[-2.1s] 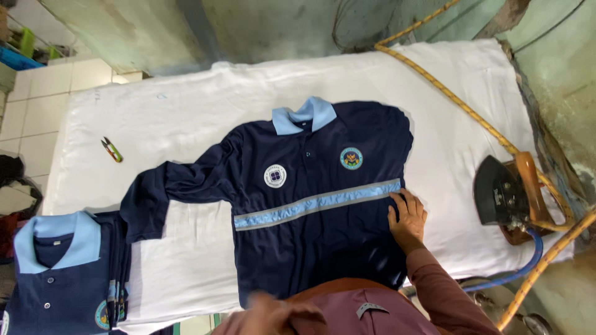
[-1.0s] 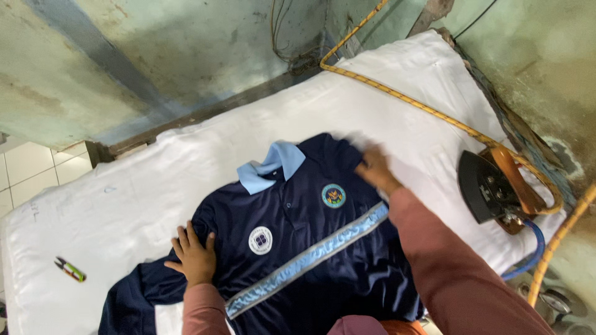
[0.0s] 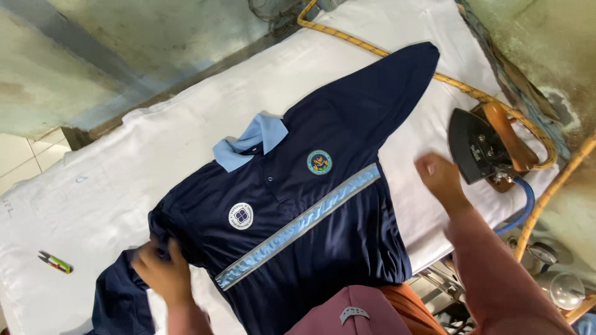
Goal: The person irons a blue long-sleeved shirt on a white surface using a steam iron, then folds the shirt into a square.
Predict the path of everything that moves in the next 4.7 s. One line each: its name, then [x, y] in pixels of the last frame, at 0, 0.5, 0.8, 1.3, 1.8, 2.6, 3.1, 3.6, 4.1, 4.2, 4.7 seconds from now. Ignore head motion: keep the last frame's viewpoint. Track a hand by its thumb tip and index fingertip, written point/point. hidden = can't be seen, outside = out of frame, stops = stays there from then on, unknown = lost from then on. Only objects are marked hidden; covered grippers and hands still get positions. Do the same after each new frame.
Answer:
navy long-sleeved polo shirt: [298, 219] [288, 213] [293, 219] [301, 229] [306, 228] [305, 222] [309, 224] [303, 227] stops
black steam iron with wooden handle: [484, 144] [484, 144] [484, 144] [484, 144] [484, 144] [484, 144] [484, 144] [484, 144] [484, 144] [484, 144] [460, 155]
left hand: [176, 244]/[157, 244] [242, 333]/outside outside/[241, 333] outside [230, 282]/[211, 273] [250, 262]/[202, 263] [328, 209]/[324, 193] [398, 208]/[388, 179] [403, 210]/[390, 178] [402, 210]/[390, 177] [394, 209]/[387, 175]
right hand: [414, 163]/[412, 164] [416, 269]/[415, 267] [399, 272]/[402, 267] [447, 262]/[445, 263] [395, 182]/[396, 179] [395, 170]/[396, 165] [398, 180]/[394, 164] [400, 187]/[394, 173] [454, 166]/[475, 142] [485, 161]/[514, 133] [468, 156]/[480, 124]

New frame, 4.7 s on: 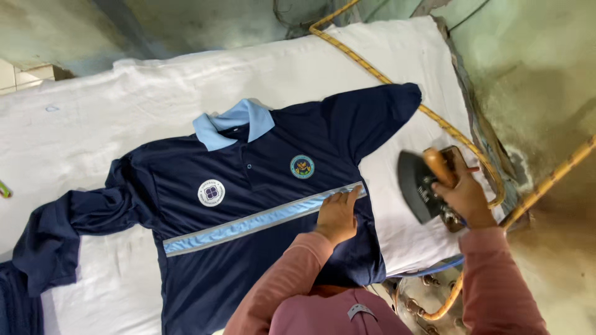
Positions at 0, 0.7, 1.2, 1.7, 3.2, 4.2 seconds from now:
navy long-sleeved polo shirt: [263, 216] [266, 216] [264, 220] [264, 196] [265, 216] [272, 220]
black steam iron with wooden handle: [428, 184] [361, 197] [315, 209] [252, 224] [359, 214] [449, 181]
left hand: [356, 217]/[358, 183] [183, 239]/[163, 248] [160, 242]/[159, 248] [157, 240]/[155, 243] [165, 270]/[152, 243] [177, 320]/[185, 330]
right hand: [433, 183]/[450, 157] [371, 203]/[364, 191] [321, 218]/[310, 205] [250, 238]/[237, 222] [375, 227]/[369, 212] [390, 215]/[403, 197]

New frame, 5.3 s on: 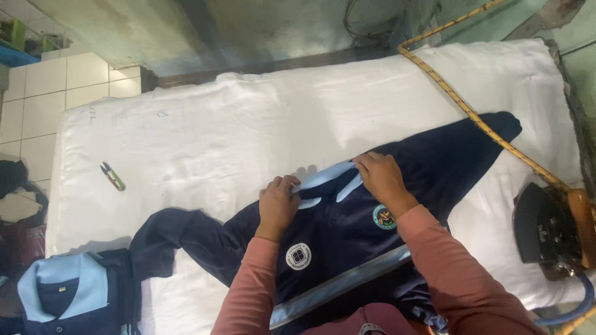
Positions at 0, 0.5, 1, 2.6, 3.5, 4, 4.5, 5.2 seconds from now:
navy long-sleeved polo shirt: [343, 265] [348, 256] [349, 245] [357, 260] outside [371, 325] [548, 232] [334, 199]
left hand: [295, 195]/[295, 185] [327, 155]/[319, 169] [315, 157]/[315, 155] [236, 251]/[230, 247] outside unknown
right hand: [357, 163]/[355, 161] [356, 172]/[358, 184] [350, 182]/[352, 178] [410, 179]/[409, 179] outside unknown

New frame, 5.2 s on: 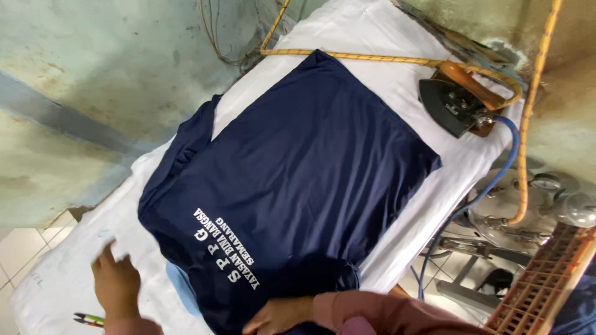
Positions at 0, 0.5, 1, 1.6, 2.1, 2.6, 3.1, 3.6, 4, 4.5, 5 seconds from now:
navy long-sleeved polo shirt: [293, 186] [285, 188] [300, 194] [298, 188] [298, 183] [283, 184] [281, 192] [266, 189] [286, 183] [282, 169] [268, 157]
left hand: [127, 258]/[112, 240] [316, 303]/[308, 293] outside outside [176, 329]/[184, 317] [165, 285]/[169, 288] [142, 233]/[148, 239] [150, 215]/[142, 221] [139, 214]/[141, 218] [152, 183]/[141, 197] [148, 165]/[149, 142]
right hand: [261, 332]/[245, 331] [435, 173]/[431, 162] [446, 165]/[460, 171] [414, 174]/[416, 147] [357, 172]/[351, 151] [339, 176]/[331, 157] [236, 111]/[240, 109] [162, 106]/[149, 83] [353, 72]/[352, 71] [302, 59]/[316, 60] [315, 41]/[322, 35]

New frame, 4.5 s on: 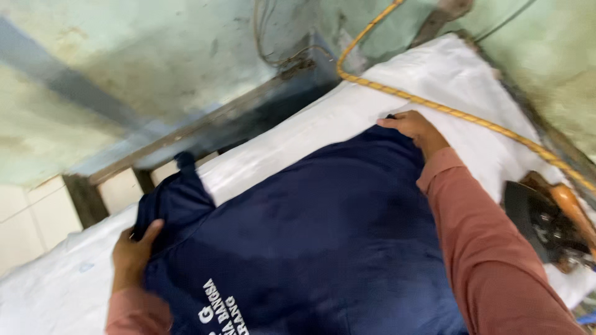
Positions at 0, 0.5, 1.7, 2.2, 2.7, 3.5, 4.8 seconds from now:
navy long-sleeved polo shirt: [317, 247] [310, 243] [326, 286] [339, 267] [336, 297] [333, 255] [339, 294]
left hand: [160, 222]/[142, 229] [162, 217]/[170, 190] outside outside outside outside outside
right hand: [376, 121]/[387, 120] [398, 105]/[410, 102] [488, 298]/[498, 269] [511, 276]/[520, 275] [480, 320]/[488, 292] [470, 291]/[478, 271] [480, 299]/[490, 280]

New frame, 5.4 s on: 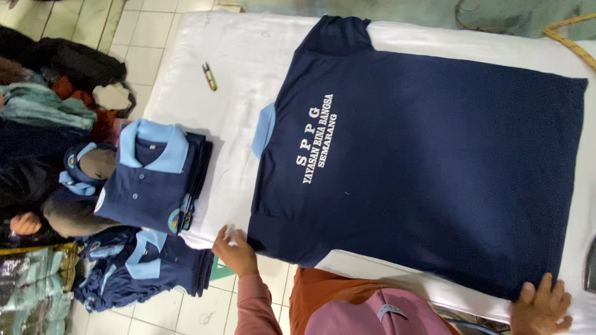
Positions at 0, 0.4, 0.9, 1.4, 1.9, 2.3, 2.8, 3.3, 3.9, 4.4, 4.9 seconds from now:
navy long-sleeved polo shirt: [410, 167] [407, 168] [419, 150] [415, 136] [408, 124] [376, 124] [395, 128] [412, 126] [414, 128] [415, 117] [395, 114]
left hand: [237, 231]/[224, 227] [269, 275]/[267, 271] [223, 183]/[237, 184] [279, 135]/[285, 135] [286, 183]/[285, 154] [269, 165]/[262, 163] [259, 167]/[257, 164] [302, 165]/[285, 144] [315, 154]/[292, 135] [293, 121]/[297, 115] [322, 105]/[313, 99]
right hand: [527, 285]/[549, 274] [529, 289]/[537, 310] [586, 280]/outside [571, 195]/[590, 195] [337, 173]/[341, 140] [342, 63]/[354, 49] [320, 195]/[316, 170] [328, 198]/[323, 173] [531, 208]/[555, 193] [356, 84]/[355, 84] [332, 110]/[332, 103]

